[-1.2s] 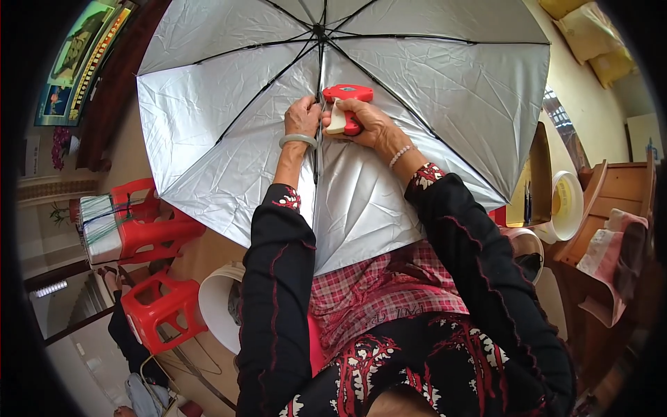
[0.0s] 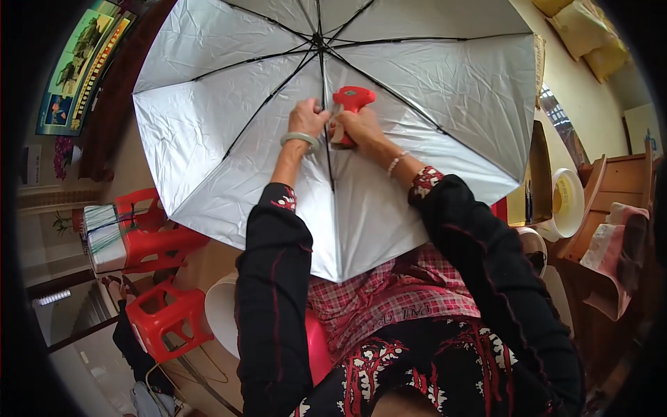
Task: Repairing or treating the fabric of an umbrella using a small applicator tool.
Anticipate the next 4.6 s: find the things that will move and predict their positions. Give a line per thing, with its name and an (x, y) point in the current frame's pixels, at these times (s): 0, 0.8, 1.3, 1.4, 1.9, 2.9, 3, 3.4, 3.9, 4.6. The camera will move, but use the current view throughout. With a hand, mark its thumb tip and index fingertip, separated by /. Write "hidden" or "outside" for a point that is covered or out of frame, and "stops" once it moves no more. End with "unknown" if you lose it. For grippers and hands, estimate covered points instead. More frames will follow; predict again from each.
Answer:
red and white tagging gun: (350, 107) (346, 115) (352, 113) (351, 114) (351, 108) (344, 115) (347, 115) (343, 111) (362, 93) (346, 112)
left hand: (316, 109)/(310, 107) (323, 114)/(321, 109) (319, 112)/(317, 109) (321, 113)/(320, 108) (324, 114)/(325, 112) (315, 115)/(314, 111) (315, 115)/(315, 112) (318, 116)/(318, 112) (292, 111)/(289, 111) (324, 115)/(323, 114)
right hand: (340, 117)/(338, 114) (341, 114)/(335, 115) (345, 113)/(337, 112) (345, 113)/(337, 112) (343, 114)/(340, 117) (334, 116)/(330, 115) (339, 113)/(333, 114) (333, 113)/(328, 116) (352, 98)/(346, 100) (336, 117)/(333, 118)

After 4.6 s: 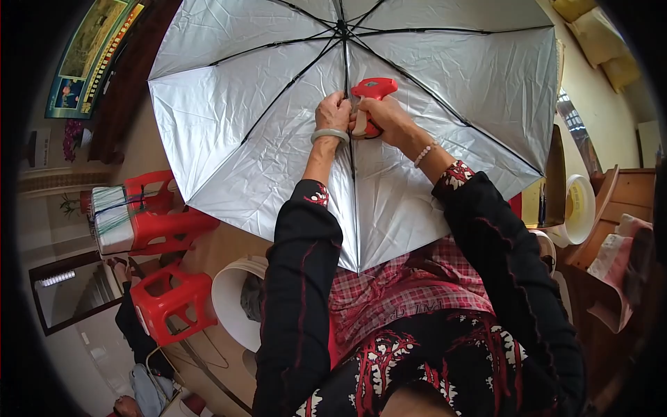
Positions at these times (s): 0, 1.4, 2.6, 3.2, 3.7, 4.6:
open umbrella with silver lining: (348, 83) (348, 83) (350, 57) (357, 76) (398, 111) (387, 123)
red and white tagging gun: (371, 100) (375, 95) (436, 70) (565, 86) (555, 138) hidden
left hand: (348, 101)/(346, 100) (350, 101)/(351, 100) (361, 108)/(355, 101) (434, 225)/(433, 204) (388, 243)/(397, 231) (398, 274)/(394, 266)
right hand: (361, 104)/(358, 105) (368, 102)/(365, 103) (428, 74)/(419, 69) (561, 85)/(544, 70) (549, 148)/(553, 146) (598, 131)/(596, 126)

